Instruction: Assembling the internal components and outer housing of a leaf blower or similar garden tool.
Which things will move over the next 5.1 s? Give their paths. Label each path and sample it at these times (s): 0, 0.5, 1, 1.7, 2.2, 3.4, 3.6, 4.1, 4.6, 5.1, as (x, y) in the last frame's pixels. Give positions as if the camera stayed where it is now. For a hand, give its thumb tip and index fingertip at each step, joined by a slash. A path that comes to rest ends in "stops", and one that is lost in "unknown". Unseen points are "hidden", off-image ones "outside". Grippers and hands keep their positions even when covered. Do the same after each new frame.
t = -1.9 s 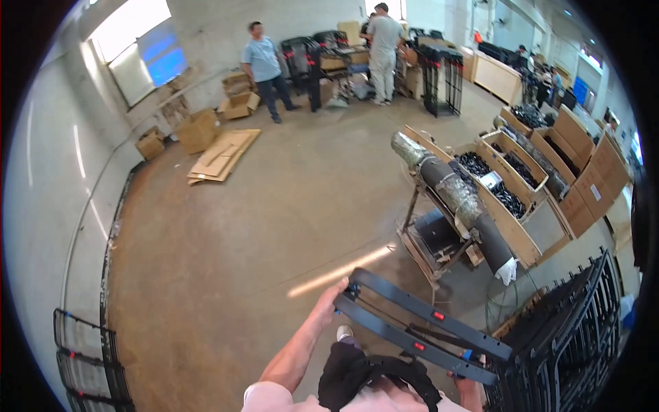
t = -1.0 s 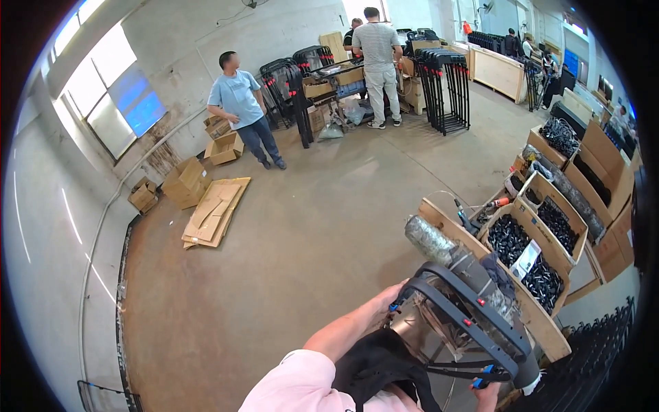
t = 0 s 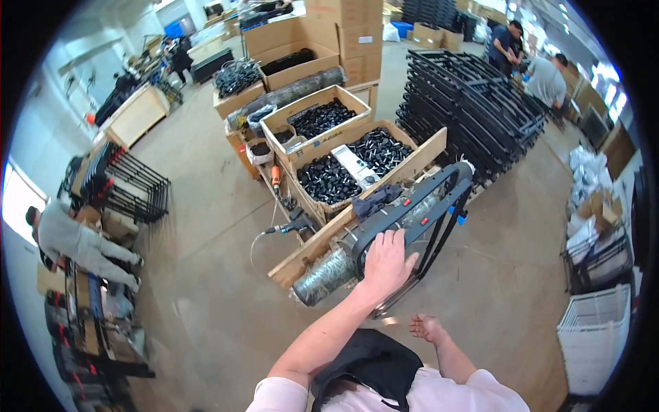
black tubular metal frame with blue clips: (427, 221) (453, 260) (439, 285) (397, 97) (364, 78) (363, 132) (357, 124) stops
black pneumatic drill with air hose: (297, 224) (297, 224) (297, 224) (297, 224) (297, 224) (297, 224) (309, 227) (267, 233) (267, 209) (285, 218)
left hand: (416, 254)/(403, 234) (427, 282)/(419, 268) (323, 292)/(330, 274) (236, 168)/(233, 175) (242, 118)/(242, 123) (250, 106)/(251, 101) (262, 122)/(266, 120) (287, 166)/(291, 172) (310, 231)/(315, 257) (317, 249)/(317, 255)
right hand: (419, 312)/(413, 319) (380, 301)/(370, 303) (406, 320)/(396, 316) (337, 411)/(338, 391) (310, 197)/(312, 194) (299, 238)/(308, 248) (308, 233)/(317, 245) (265, 243)/(271, 257) (281, 241)/(280, 254) (295, 243)/(288, 254)

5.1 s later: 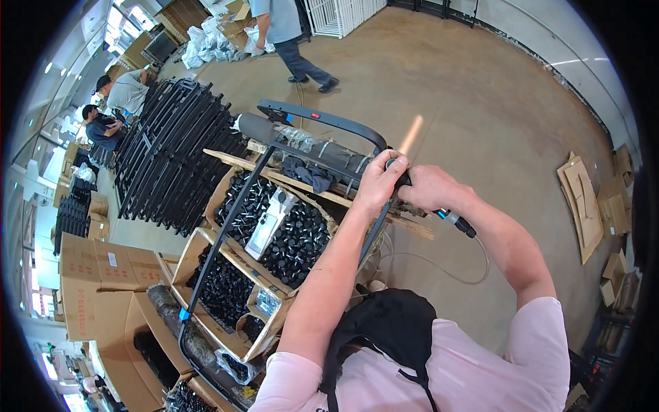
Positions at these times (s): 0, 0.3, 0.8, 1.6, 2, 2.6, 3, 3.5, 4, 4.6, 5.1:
black pneumatic drill with air hose: (404, 179) (399, 179) (396, 185) (284, 130) (243, 116) (247, 122) (258, 123) (220, 150) (179, 235) (182, 237) (190, 235)
left hand: (404, 160)/(407, 164) (402, 165)/(405, 167) (406, 165)/(408, 170) (292, 112)/(301, 117) (240, 105)/(250, 109) (248, 108)/(257, 111) (251, 106)/(259, 111) (220, 126)/(230, 130) (175, 218)/(185, 218) (179, 221)/(190, 219) (183, 222)/(194, 218)
right hand: (406, 194)/(418, 202) (404, 196)/(415, 200) (409, 206)/(413, 204) (301, 144)/(314, 144) (252, 128)/(264, 129) (258, 133)/(270, 132) (268, 130)/(267, 130) (235, 154)/(242, 148) (192, 238)/(204, 234) (198, 240)/(210, 236) (208, 241)/(214, 239)

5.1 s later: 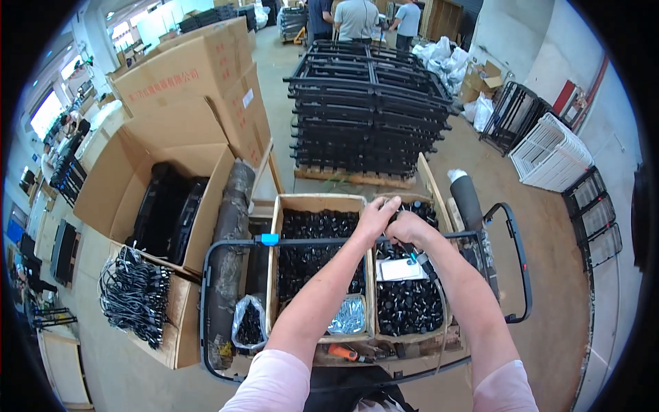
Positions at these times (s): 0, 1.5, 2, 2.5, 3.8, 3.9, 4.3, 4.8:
black tubular metal frame with blue clips: (345, 241) (362, 227) (362, 220) (366, 219) (361, 226) (362, 226) (368, 228) (366, 232)
black pneumatic drill with air hose: (395, 218) (439, 346) (432, 400) (420, 408) (411, 400) (411, 399) (409, 398) (406, 396)
left hand: (397, 199)/(396, 202) (354, 384)/(342, 378) (346, 372)/(334, 370) (343, 370)/(329, 368) (349, 370)/(336, 369) stops
right hand: (386, 233)/(389, 237) (438, 365)/(438, 365) outside/(426, 411) outside outside/(413, 411) outside/(412, 410) stops

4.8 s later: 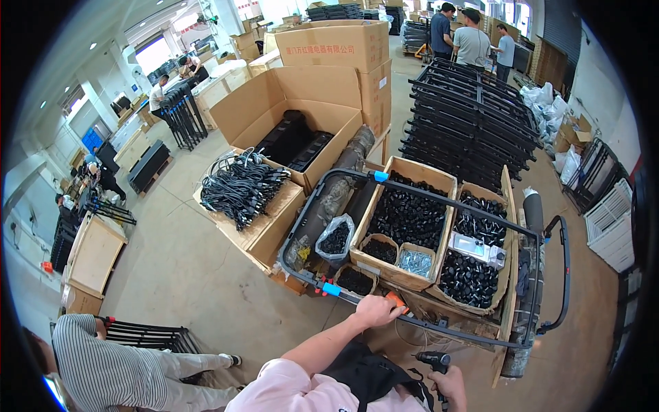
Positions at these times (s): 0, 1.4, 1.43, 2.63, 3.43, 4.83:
black pneumatic drill with air hose: (436, 360) hidden hidden (469, 325) (450, 326) (386, 258)
left hand: (402, 310)/(390, 310) (422, 331)/(421, 330) (424, 331)/(423, 330) (480, 319)/(478, 320) (460, 318)/(460, 319) (383, 232)/(384, 244)
right hand: (431, 376)/(434, 375) (427, 343)/(430, 337) (426, 343)/(430, 338) (460, 338)/(468, 337) (441, 337)/(451, 334) (387, 278)/(399, 251)

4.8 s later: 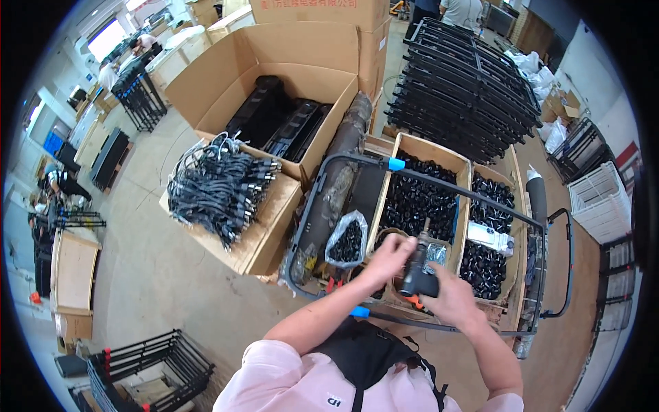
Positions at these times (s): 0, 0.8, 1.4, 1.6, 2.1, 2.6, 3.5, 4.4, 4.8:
black pneumatic drill with air hose: (418, 272) (377, 216) (379, 213) (379, 212) (377, 210) (376, 213) (389, 215) stops
left hand: (415, 243)/(411, 251) (379, 201)/(370, 213) (383, 200)/(367, 206) (383, 198)/(367, 204) (384, 198)/(364, 201) (381, 203)/(364, 205) (394, 207)/(377, 206) (397, 201)/(379, 198) unknown
right hand: (423, 298)/(433, 265) (383, 233)/(387, 208) (379, 231)/(390, 205) (378, 228)/(391, 201) (379, 229)/(384, 210) (378, 234)/(382, 214) (392, 236)/(401, 214) (392, 232)/(402, 208) (391, 233)/(396, 213)

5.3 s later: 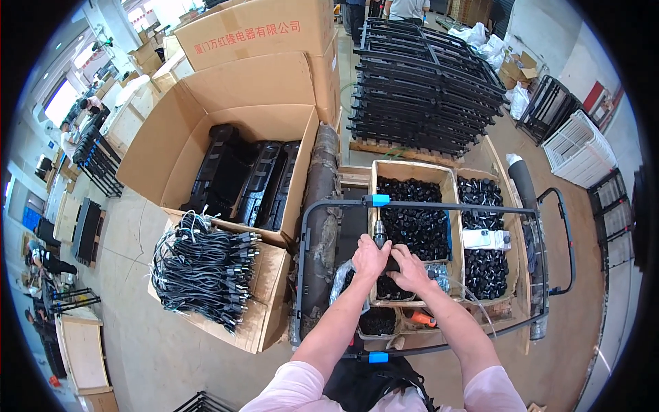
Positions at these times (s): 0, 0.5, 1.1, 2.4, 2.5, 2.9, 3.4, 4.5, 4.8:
black pneumatic drill with air hose: (384, 252) (394, 284) (373, 401) (362, 381) (363, 380) (359, 378) (364, 380) (378, 382) (379, 378)
left hand: (389, 243)/(368, 242) (399, 278)/(381, 277) (375, 389)/(371, 390) (363, 368)/(355, 369) (363, 367)/(355, 368) (361, 366)/(352, 364) (368, 369)/(358, 367) (380, 369)/(373, 371) (380, 367)/(371, 366)
right hand: (390, 276)/(391, 252) (402, 317)/(404, 291) outside/(383, 397) (368, 398)/(376, 372) (369, 397)/(377, 372) (365, 396)/(366, 382) (371, 399)/(371, 386) (382, 399)/(389, 378) (382, 398)/(390, 373)

